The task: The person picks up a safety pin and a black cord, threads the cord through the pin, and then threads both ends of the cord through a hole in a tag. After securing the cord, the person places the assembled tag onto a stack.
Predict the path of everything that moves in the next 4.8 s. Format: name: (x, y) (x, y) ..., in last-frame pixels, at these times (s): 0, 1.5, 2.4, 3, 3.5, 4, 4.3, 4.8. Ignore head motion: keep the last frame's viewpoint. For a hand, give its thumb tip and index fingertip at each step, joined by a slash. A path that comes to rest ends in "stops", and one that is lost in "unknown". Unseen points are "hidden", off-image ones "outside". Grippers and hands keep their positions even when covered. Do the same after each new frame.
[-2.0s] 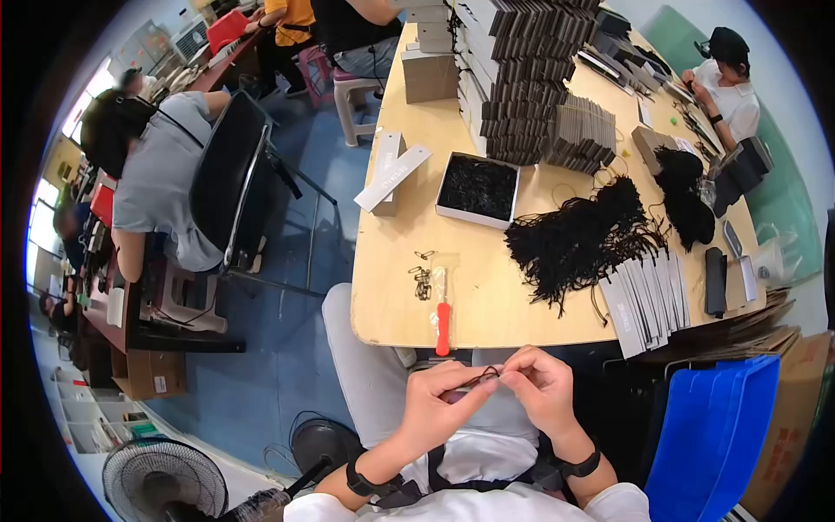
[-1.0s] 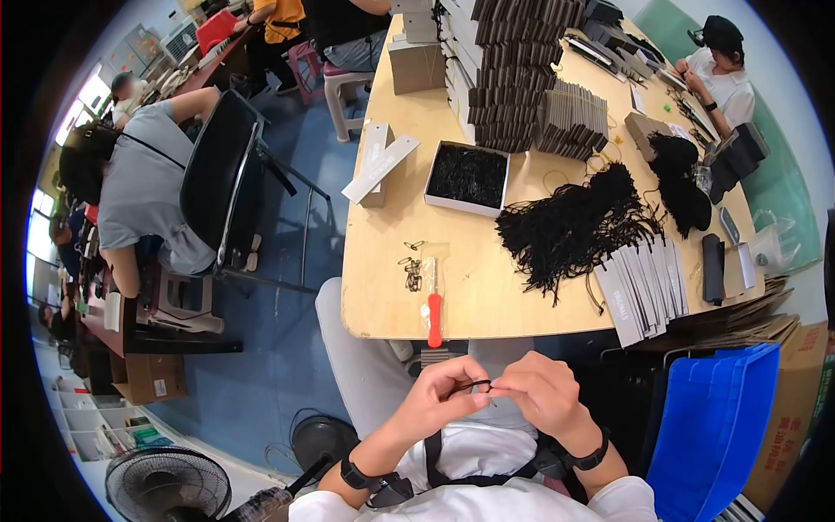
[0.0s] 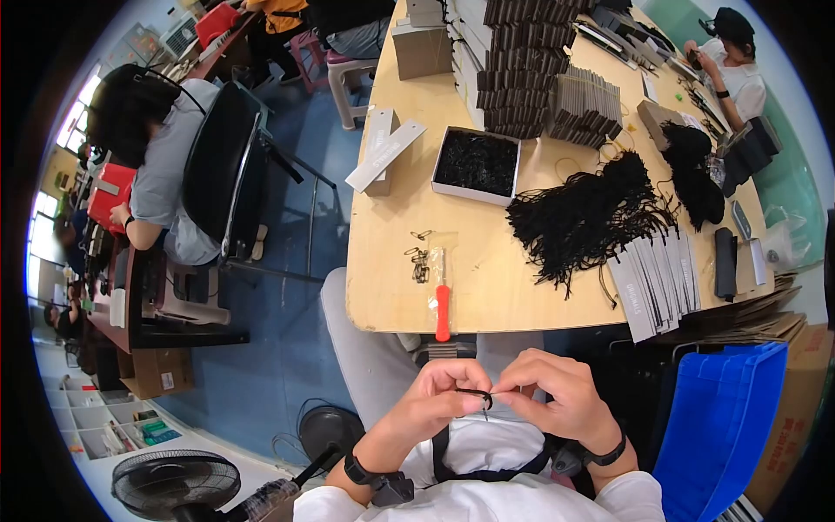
black cord: (478, 393) (470, 350) (471, 347) (467, 352) (471, 352) (465, 350) (468, 352) (474, 354)
small safety pin: (485, 414) hidden hidden hidden hidden hidden hidden (493, 358)
left hand: (478, 403)/(482, 394) (471, 351)/(469, 344) (479, 345)/(479, 339) (477, 353)/(473, 343) (478, 353)/(478, 340) (468, 352)/(465, 342) (476, 352)/(476, 341) (482, 358)/(485, 349)
right hand: (499, 399)/(501, 388) (495, 342)/(500, 338) (503, 354)/(496, 332) (501, 347)/(503, 345) (496, 346)/(502, 344) (482, 364)/(485, 358) (485, 356)/(493, 351) (498, 358)/(499, 349)

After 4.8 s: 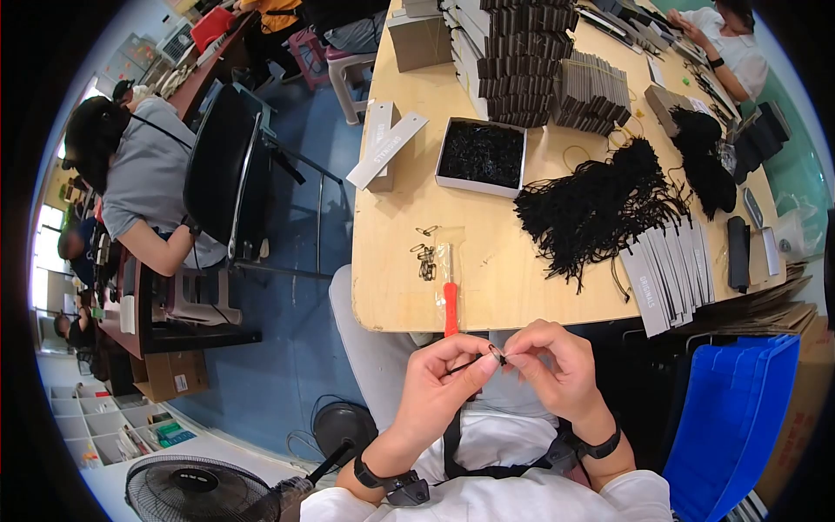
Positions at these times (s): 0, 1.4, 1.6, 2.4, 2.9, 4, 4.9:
black cord: (483, 355) (504, 362) (503, 364) (496, 363) (487, 379) (474, 386) (473, 363)
small safety pin: (502, 359) (517, 362) (514, 360) (553, 359) (542, 371) (542, 383) hidden
left hand: (491, 359)/(495, 349) (502, 358)/(507, 355) (496, 365)/(497, 369) (433, 369)/(426, 366) (396, 357)/(397, 389) (382, 359)/(387, 389) (436, 368)/(437, 367)
right hand: (507, 359)/(509, 349) (507, 367)/(506, 341) (513, 366)/(513, 351) (547, 360)/(548, 348) (541, 373)/(542, 366) (536, 383)/(540, 378) (506, 367)/(507, 367)

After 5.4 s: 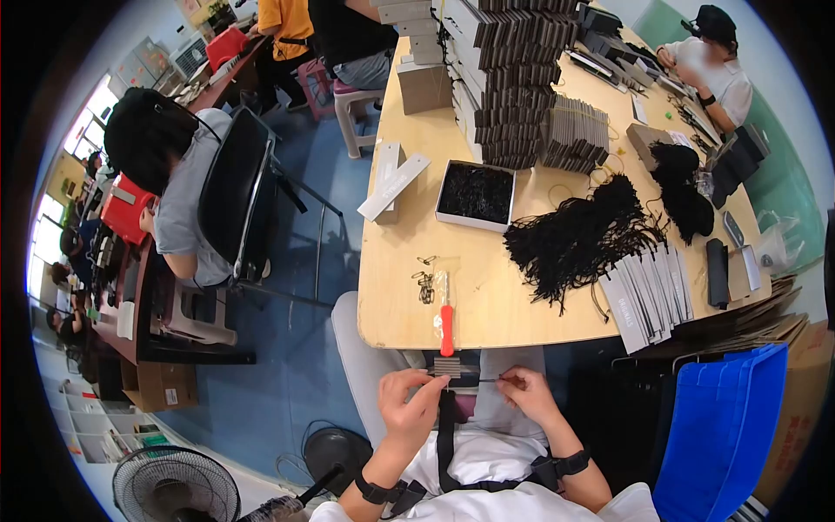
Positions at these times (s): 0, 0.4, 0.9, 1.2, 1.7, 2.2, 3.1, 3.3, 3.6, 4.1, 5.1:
black cord: (475, 380) (476, 378) (474, 395) (477, 397) (472, 385) (469, 381) (468, 391) (474, 394) (475, 409) (482, 414) (509, 401)
left hand: (436, 386)/(443, 378) (438, 389)/(449, 381) (448, 400)/(440, 396) (441, 398)/(437, 395) (443, 391)/(439, 388) (440, 385)/(440, 380) (446, 395)/(440, 390) (449, 401)/(442, 396) (454, 415)/(446, 409) (476, 429)/(472, 421) (505, 392)/(487, 370)
right hand: (499, 384)/(499, 384) (500, 382)/(502, 382) (501, 383)/(501, 383) (507, 384)/(507, 383) (500, 386)/(499, 386) (493, 383)/(493, 383) (484, 392)/(484, 392) (496, 392)/(492, 391) (496, 415)/(494, 407) (493, 417)/(500, 415) (500, 437)/(503, 387)

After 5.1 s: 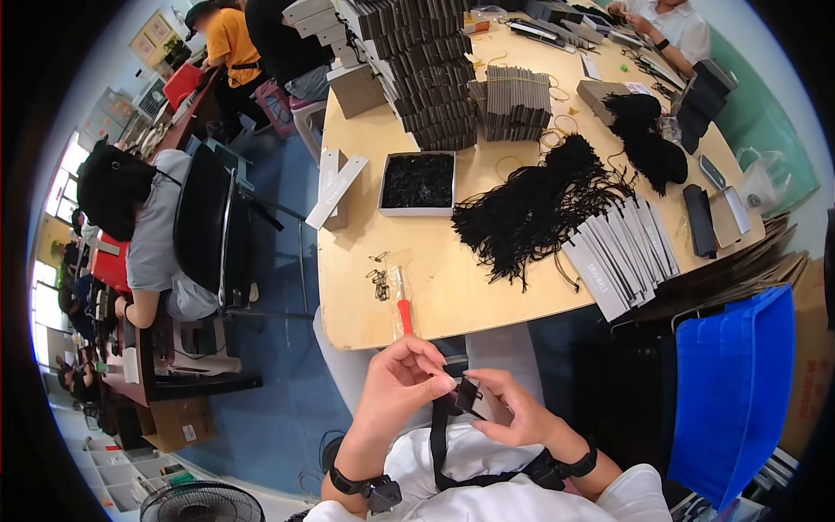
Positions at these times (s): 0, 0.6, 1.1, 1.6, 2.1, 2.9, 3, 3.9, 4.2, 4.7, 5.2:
black cord: (463, 390) (469, 397) (469, 394) (446, 378) (482, 325) (570, 236) hidden hidden hidden hidden hidden
gray paper tag: (488, 403) (498, 408) (498, 405) (492, 402) (553, 359) (587, 256) (579, 250) (587, 286) stops
black cord: hidden hidden hidden hidden hidden hidden hidden (463, 308) (434, 313) (426, 323) (440, 338)
small safety pin: hidden hidden hidden hidden hidden hidden hidden hidden (417, 308) (422, 322) (439, 336)
left hand: (455, 381)/(437, 360) (454, 397)/(445, 378) (450, 391)/(434, 370) (412, 349)/(397, 342) (435, 304)/(424, 306) (434, 299)/(426, 281) (398, 311)/(396, 298) (359, 281)/(354, 281) (409, 316)/(404, 312) (420, 326)/(409, 320) (431, 343)/(433, 334)
right hand: (474, 427)/(467, 374) (483, 421)/(472, 387) (481, 418)/(475, 384) (482, 416)/(475, 378) (539, 372)/(544, 328) (583, 266)/(587, 250) (575, 260)/(579, 243) (421, 341)/(403, 336) (435, 317)/(429, 303) (431, 316)/(433, 309) (445, 326)/(451, 333)

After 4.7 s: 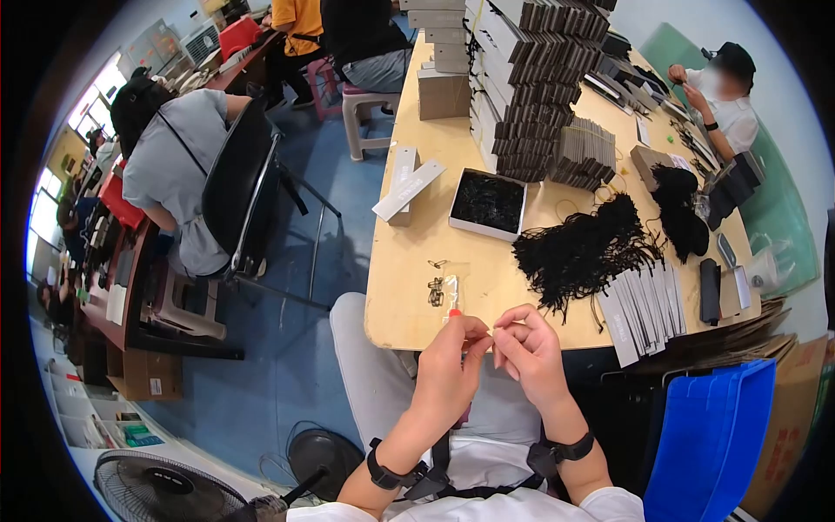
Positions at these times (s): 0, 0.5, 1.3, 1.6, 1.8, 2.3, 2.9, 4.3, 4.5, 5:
black cord: (493, 335) (503, 352) (517, 323) (543, 329) (545, 349) (514, 393) (501, 393) (508, 393) stops
small safety pin: (489, 334) (500, 349) (459, 345) hidden hidden hidden (500, 414) hidden hidden hidden
left hand: (485, 337)/(478, 330) (492, 355)/(494, 347) (454, 346)/(448, 348) (506, 386)/(505, 382) (530, 367)/(533, 366) (501, 379)/(501, 374) (498, 400)/(498, 393) (502, 392)/(501, 388) (503, 393)/(504, 388) (508, 394)/(509, 392)
right hand: (501, 330)/(501, 324) (514, 341)/(514, 348) (605, 301)/(592, 294) (556, 320)/(562, 316) (549, 344)/(561, 337) (525, 429)/(530, 417) (515, 376)/(517, 366) (517, 395)/(514, 376) (518, 395)/(514, 379) (521, 390)/(521, 383)

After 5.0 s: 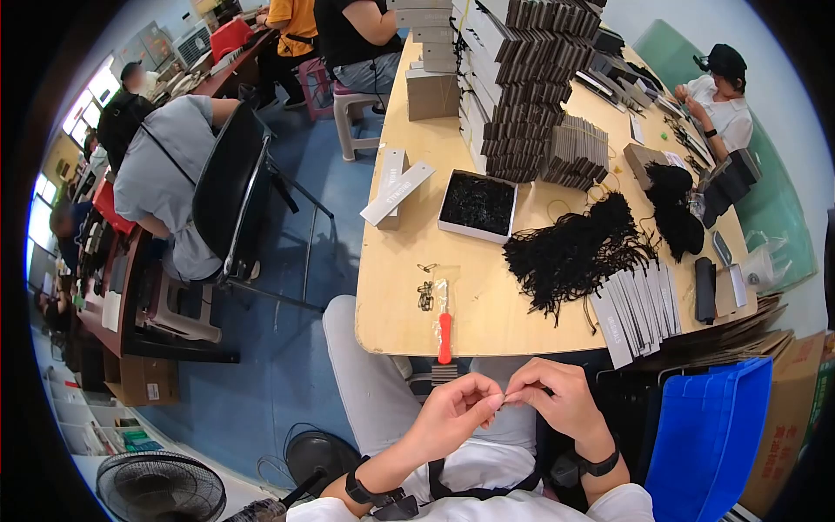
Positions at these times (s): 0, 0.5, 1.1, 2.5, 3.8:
black cord: (504, 402) (525, 396) (517, 393) (486, 400) (480, 384)
left hand: (499, 399)/(500, 398) (504, 402)/(506, 403) (499, 398)/(499, 398) (496, 410)/(495, 402) (482, 387)/(478, 381)
right hand: (512, 395)/(512, 388) (516, 406)/(517, 395) (510, 399)/(511, 392) (509, 394)/(513, 389) (498, 381)/(504, 378)

